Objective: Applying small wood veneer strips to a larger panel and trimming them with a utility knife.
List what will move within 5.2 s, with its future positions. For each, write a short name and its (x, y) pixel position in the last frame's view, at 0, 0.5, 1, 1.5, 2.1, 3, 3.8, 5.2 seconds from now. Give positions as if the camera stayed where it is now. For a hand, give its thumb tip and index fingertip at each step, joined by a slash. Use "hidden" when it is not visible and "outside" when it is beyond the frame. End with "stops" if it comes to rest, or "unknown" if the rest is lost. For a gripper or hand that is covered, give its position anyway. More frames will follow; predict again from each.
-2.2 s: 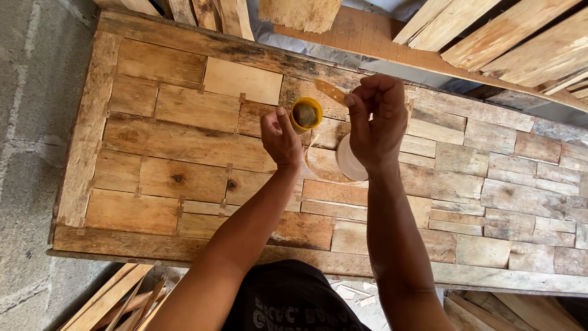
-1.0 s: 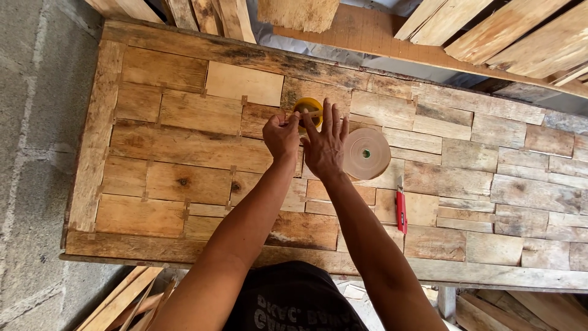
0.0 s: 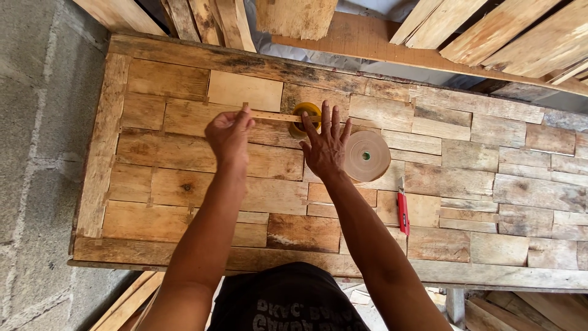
yellow plastic cup: (306, 118) (306, 118) (308, 117) (273, 114) (183, 141) (188, 146) stops
perforated tan veneer tape strip: (280, 117) (137, 130) (131, 223) (164, 250) (179, 280) (201, 266) (283, 158) (294, 130)
left hand: (247, 107)/(246, 113) (105, 130)/(97, 136) (130, 225)/(113, 227) (158, 250)/(130, 238) (166, 268)/(141, 258) (185, 240)/(184, 236) (283, 161)/(282, 161) (290, 102)/(289, 107)
right hand: (299, 145)/(303, 112) (302, 144)/(307, 111) (294, 131)/(320, 92) (254, 130)/(271, 93) (172, 164)/(160, 125) (180, 171)/(170, 122) (287, 153)/(281, 139) (294, 89)/(291, 79)

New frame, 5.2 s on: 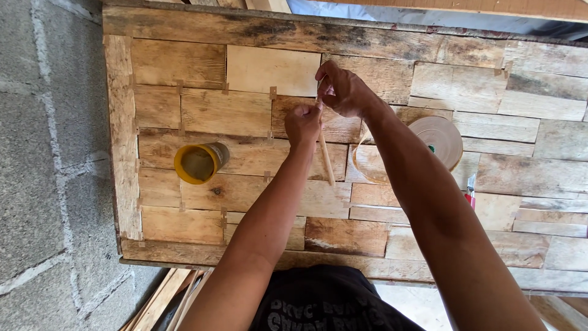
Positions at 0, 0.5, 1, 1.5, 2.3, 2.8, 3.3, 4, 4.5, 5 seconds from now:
perforated tan veneer tape strip: (324, 147) (329, 138) (332, 138) (330, 139) (326, 143) (322, 142) stops
red utility knife: (470, 197) (470, 197) (470, 197) (470, 197) (470, 197) (466, 209) (487, 200) (350, 95) (347, 102) (338, 110)
right hand: (326, 95)/(321, 79) (326, 90)/(324, 76) (324, 91)/(330, 64) (317, 94)/(336, 67) (396, 123)/(403, 108) (453, 218)/(478, 214) (473, 218)/(496, 220) (364, 106)/(359, 103) (345, 120)/(352, 102) (342, 120)/(345, 107)

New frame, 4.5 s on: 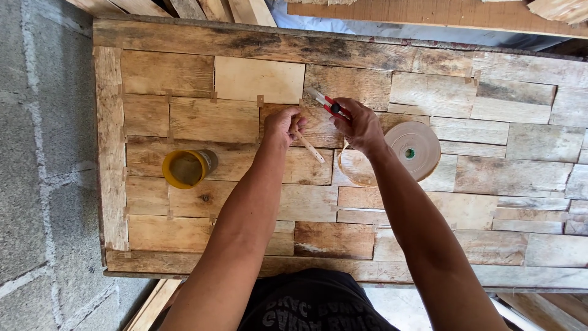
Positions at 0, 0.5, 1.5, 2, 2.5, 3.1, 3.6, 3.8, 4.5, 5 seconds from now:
perforated tan veneer tape strip: (306, 143) (307, 142) (306, 143) (265, 171) (251, 226) (257, 240) (280, 244) (286, 245) (317, 246) (357, 223)
red utility knife: (331, 105) (323, 113) (322, 122) (305, 167) (305, 224) (344, 230) (378, 224) (382, 221) stops
left hand: (299, 109)/(299, 112) (297, 109)/(299, 112) (295, 110)/(296, 112) (255, 158)/(261, 161) (246, 219)/(248, 220) (252, 237)/(255, 236) (280, 239)/(281, 238) (285, 238)/(286, 237) (319, 232)/(319, 232) (355, 227)/(355, 224)
right hand: (329, 121)/(335, 103) (327, 121)/(329, 109) (322, 128)/(323, 118) (308, 180)/(316, 163) (310, 248)/(308, 238) (348, 265)/(349, 256) (384, 265)/(393, 249) (366, 247)/(375, 232) (462, 239)/(462, 228) (369, 225)/(366, 211)

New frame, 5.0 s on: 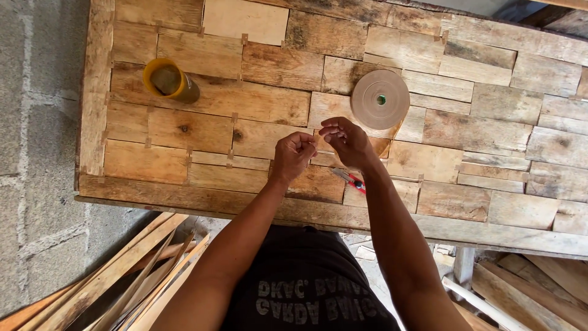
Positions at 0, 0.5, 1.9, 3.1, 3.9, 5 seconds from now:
perforated tan veneer tape strip: (316, 139) (316, 147) (312, 133) (312, 146) (306, 147) (304, 141)
red utility knife: (355, 182) (355, 182) (355, 182) (355, 178) (370, 171) (332, 134)
left hand: (315, 144)/(315, 142) (318, 139)/(318, 141) (309, 120)/(310, 124) (310, 127)/(310, 135) (308, 123)/(310, 128) (302, 122)/(306, 124)
right hand: (326, 137)/(324, 125) (321, 129)/(321, 120) (310, 106)/(309, 93) (364, 162)/(370, 153) (381, 182)/(384, 175) (347, 142)/(351, 139)

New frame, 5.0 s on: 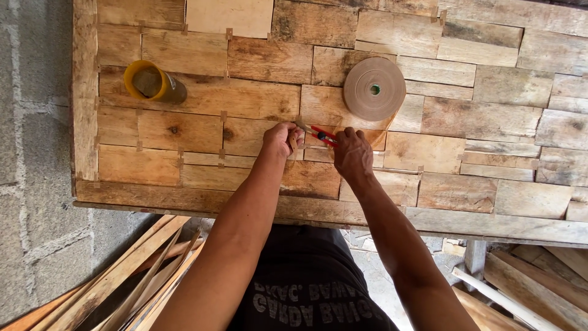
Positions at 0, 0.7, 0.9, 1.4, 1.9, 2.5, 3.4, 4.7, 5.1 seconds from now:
perforated tan veneer tape strip: (294, 143) (265, 148) (256, 149) (231, 153) (249, 108) (242, 64) (250, 9) (252, 37) (252, 43)
red utility knife: (322, 136) (372, 156) (406, 175) (401, 178) (384, 166) stops
left hand: (291, 123)/(295, 125) (256, 124)/(262, 133) (211, 142)/(214, 147) (227, 148)/(229, 150) (251, 112)/(253, 114) (245, 69)/(248, 74) (256, 3)/(251, 29) (252, 2)/(248, 22) (253, 12)/(254, 23)
right hand: (336, 145)/(340, 141) (373, 169)/(381, 160) (401, 192)/(416, 186) (392, 183)/(410, 176) (252, 101)/(246, 88) (237, 58)/(236, 40) outside outside outside

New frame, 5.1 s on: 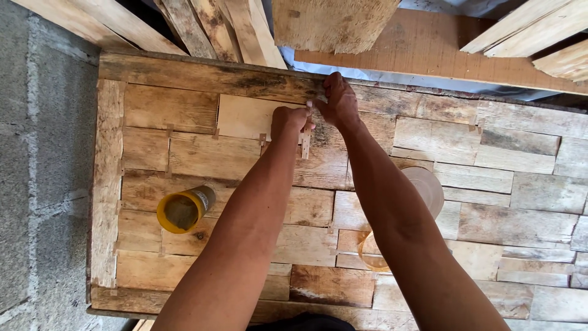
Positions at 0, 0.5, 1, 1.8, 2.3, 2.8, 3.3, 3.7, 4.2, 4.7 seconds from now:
perforated tan veneer tape strip: (306, 141) (311, 136) (313, 134) (314, 139) (314, 137) (313, 136) (312, 134) (314, 135) (285, 132) (243, 283)
red utility knife: (453, 286) (453, 286) (453, 286) (477, 256) (354, 123) (341, 118) (337, 116) (337, 121) (326, 170) (314, 182)
left hand: (309, 110)/(308, 120) (305, 109)/(307, 113) (310, 105)/(309, 107) (311, 108)/(310, 110) (309, 107)/(311, 110) (308, 106)/(311, 109) (308, 105)/(310, 109) (308, 105)/(310, 109) (274, 123)/(280, 130) (221, 275)/(232, 265)
right hand: (312, 102)/(327, 84) (323, 104)/(327, 86) (438, 259)/(456, 256) (465, 267)/(477, 261) (366, 132)/(370, 130) (354, 126)/(360, 122) (349, 125)/(354, 119) (348, 129)/(353, 124) (348, 161)/(342, 159) (312, 156)/(323, 121)

